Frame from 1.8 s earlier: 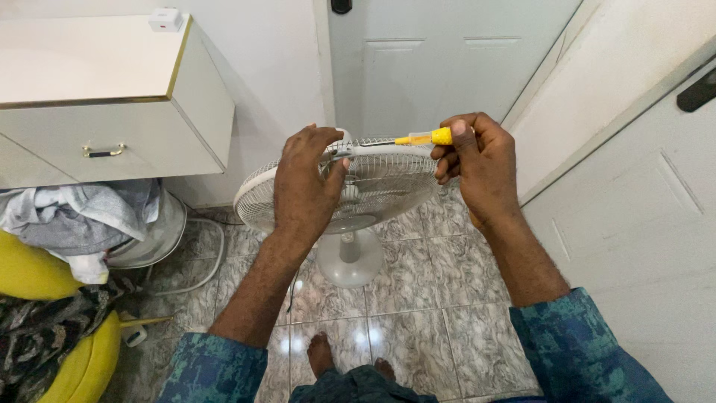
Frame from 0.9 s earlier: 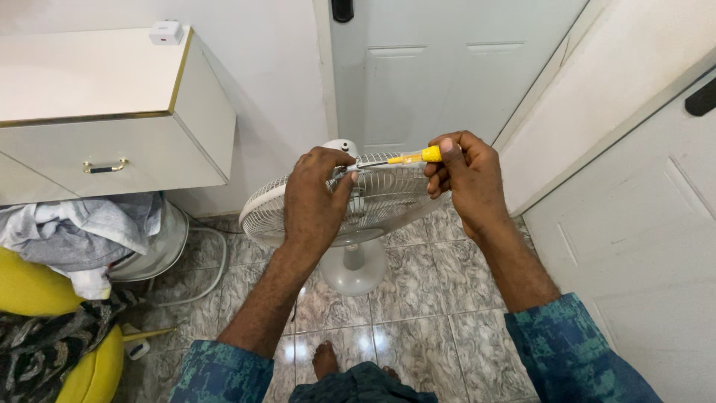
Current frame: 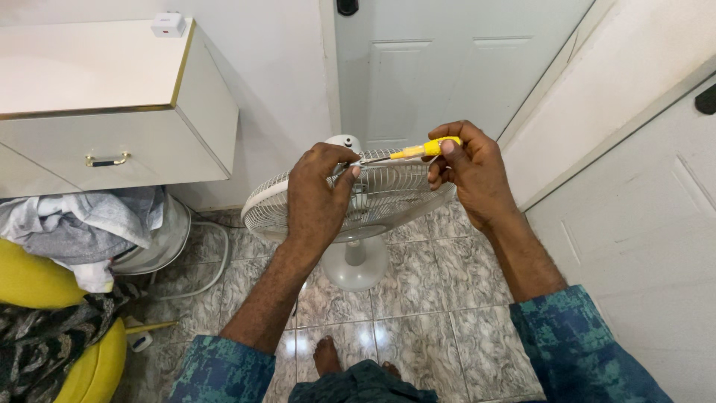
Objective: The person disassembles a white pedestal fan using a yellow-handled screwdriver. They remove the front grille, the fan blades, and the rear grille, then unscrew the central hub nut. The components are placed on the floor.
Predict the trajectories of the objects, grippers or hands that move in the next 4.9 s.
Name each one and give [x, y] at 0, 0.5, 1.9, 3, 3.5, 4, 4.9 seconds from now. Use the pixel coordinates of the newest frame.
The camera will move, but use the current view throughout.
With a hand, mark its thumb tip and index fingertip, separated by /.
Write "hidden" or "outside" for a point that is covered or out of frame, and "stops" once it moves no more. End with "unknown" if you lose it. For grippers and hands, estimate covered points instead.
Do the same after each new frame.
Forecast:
right hand: [443, 135]/[429, 136] [428, 137]/[421, 145] [434, 132]/[428, 148] [430, 132]/[426, 136] [433, 141]/[427, 143] [426, 150]/[423, 146] [427, 145]/[424, 133]

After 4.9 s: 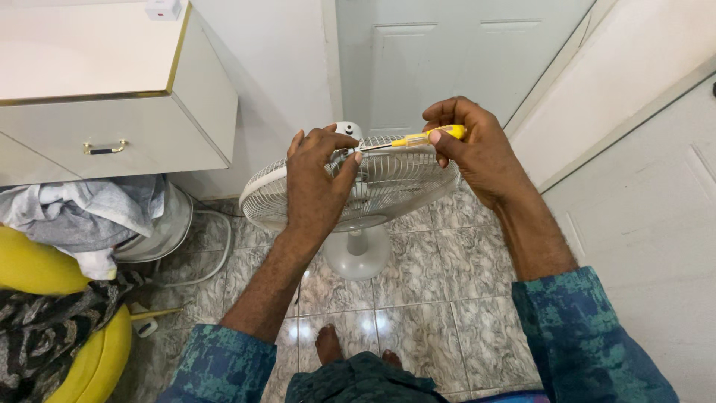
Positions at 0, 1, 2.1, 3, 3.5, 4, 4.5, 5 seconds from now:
yellow-handled screwdriver: [418, 139] [417, 137] [417, 144] [478, 134] [484, 129] [347, 92] [171, 73] [153, 69]
left hand: [359, 156]/[355, 147] [361, 162]/[356, 149] [362, 162]/[356, 148] [267, 185]/[257, 173] [241, 197]/[238, 189] [188, 165]/[200, 162] [105, 121]/[115, 111] [125, 119]/[121, 108]
right hand: [429, 129]/[425, 117] [432, 113]/[423, 117] [424, 136]/[423, 131] [466, 150]/[464, 151] [467, 145]/[470, 143] [353, 103]/[349, 90] [165, 88]/[182, 81] [147, 81]/[159, 76]

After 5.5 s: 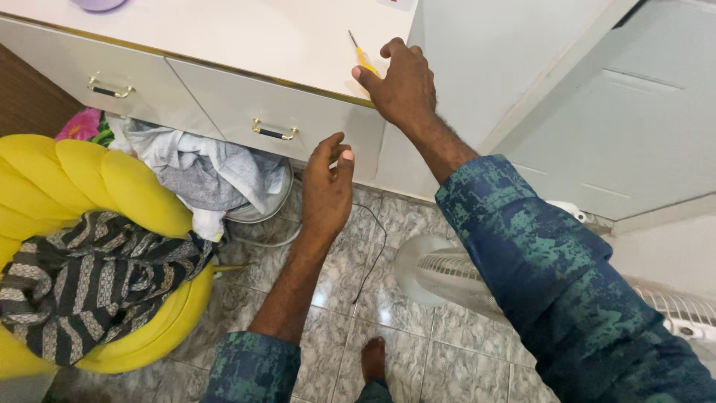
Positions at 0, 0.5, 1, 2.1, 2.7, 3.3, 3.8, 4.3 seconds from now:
yellow-handled screwdriver: [365, 62] [359, 75] stops
white front fan grille: [464, 284] [464, 284] [508, 280] [500, 272] [503, 273] [504, 275] [500, 273] [489, 269]
left hand: [348, 150]/[340, 134] [386, 216]/[390, 208] [393, 253]/[404, 243] [417, 289]/[397, 253] [406, 287]/[394, 252] [407, 288]/[390, 259] [400, 266]/[387, 244] [384, 262]/[387, 246]
right hand: [358, 74]/[388, 56] [579, 144]/[578, 132] outside/[671, 293] [665, 305]/[659, 305] [688, 317]/[659, 298] [683, 314]/[662, 297] [688, 330]/[664, 307] [665, 311]/[632, 294]

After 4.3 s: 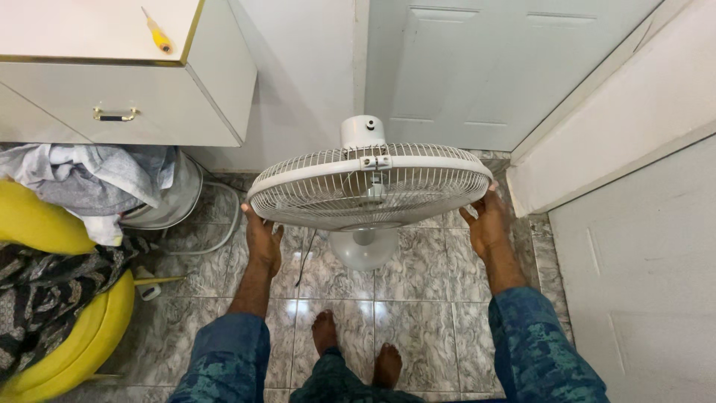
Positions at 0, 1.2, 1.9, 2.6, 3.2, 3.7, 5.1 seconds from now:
left hand: [241, 208]/[259, 199] [239, 198]/[249, 181] [291, 184]/[268, 169] [324, 163]/[316, 154] [322, 168]/[315, 155] [260, 186]/[242, 176] [269, 206]/[245, 201]
right hand: [494, 183]/[479, 181] [497, 183]/[478, 175] [492, 180]/[469, 174] [493, 177]/[471, 174] [493, 178]/[470, 173] [493, 179]/[471, 173] [493, 167]/[470, 167]

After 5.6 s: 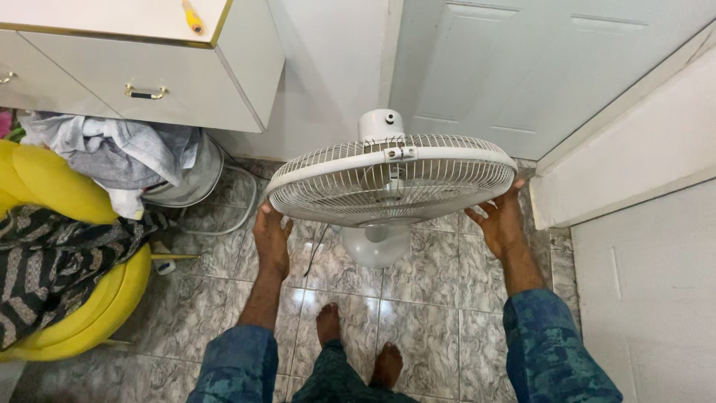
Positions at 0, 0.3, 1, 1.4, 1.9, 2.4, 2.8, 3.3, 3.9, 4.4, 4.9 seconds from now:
left hand: [263, 207]/[275, 195] [265, 206]/[281, 209] [263, 212]/[278, 208] [265, 211]/[279, 211] [266, 207]/[279, 214] [276, 212]/[283, 215] [277, 202]/[267, 192] [301, 205]/[266, 183] [297, 202]/[266, 182] stops
right hand: [522, 181]/[493, 175] [523, 181]/[496, 176] [522, 175]/[497, 174] [522, 175]/[492, 176] [523, 176]/[499, 179] [524, 175]/[494, 175] [520, 172]/[506, 166] [491, 184]/[512, 159] [493, 183]/[513, 164] [463, 177]/[475, 153] [394, 174]/[411, 150]

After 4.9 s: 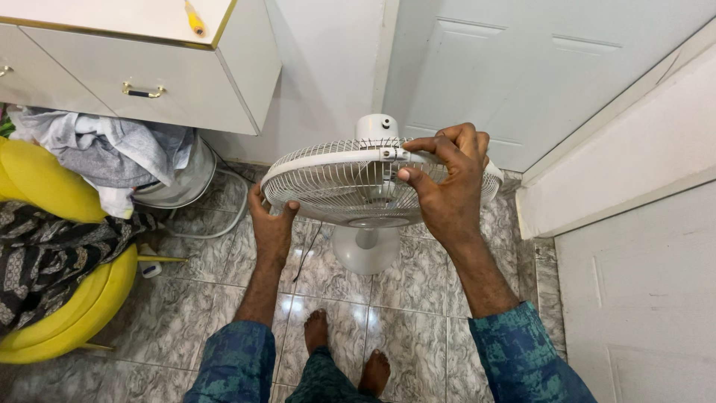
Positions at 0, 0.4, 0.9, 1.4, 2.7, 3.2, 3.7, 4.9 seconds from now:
white front fan grille: [380, 195] [379, 194] [378, 195] [377, 197] [382, 201] [384, 200] [386, 201] [427, 293]
left hand: [296, 201]/[263, 183] [295, 202]/[261, 182] [296, 201]/[262, 184] [296, 203]/[264, 184] [299, 207]/[265, 190] [264, 173]/[280, 174] [259, 181]/[275, 177] [322, 268]/[321, 252]
right hand: [387, 175]/[403, 153] [391, 163]/[401, 148] [368, 166]/[375, 151] [368, 168]/[375, 158] [508, 175]/[480, 171] [508, 174]/[482, 173] [507, 172]/[477, 170] [529, 291]/[524, 258]

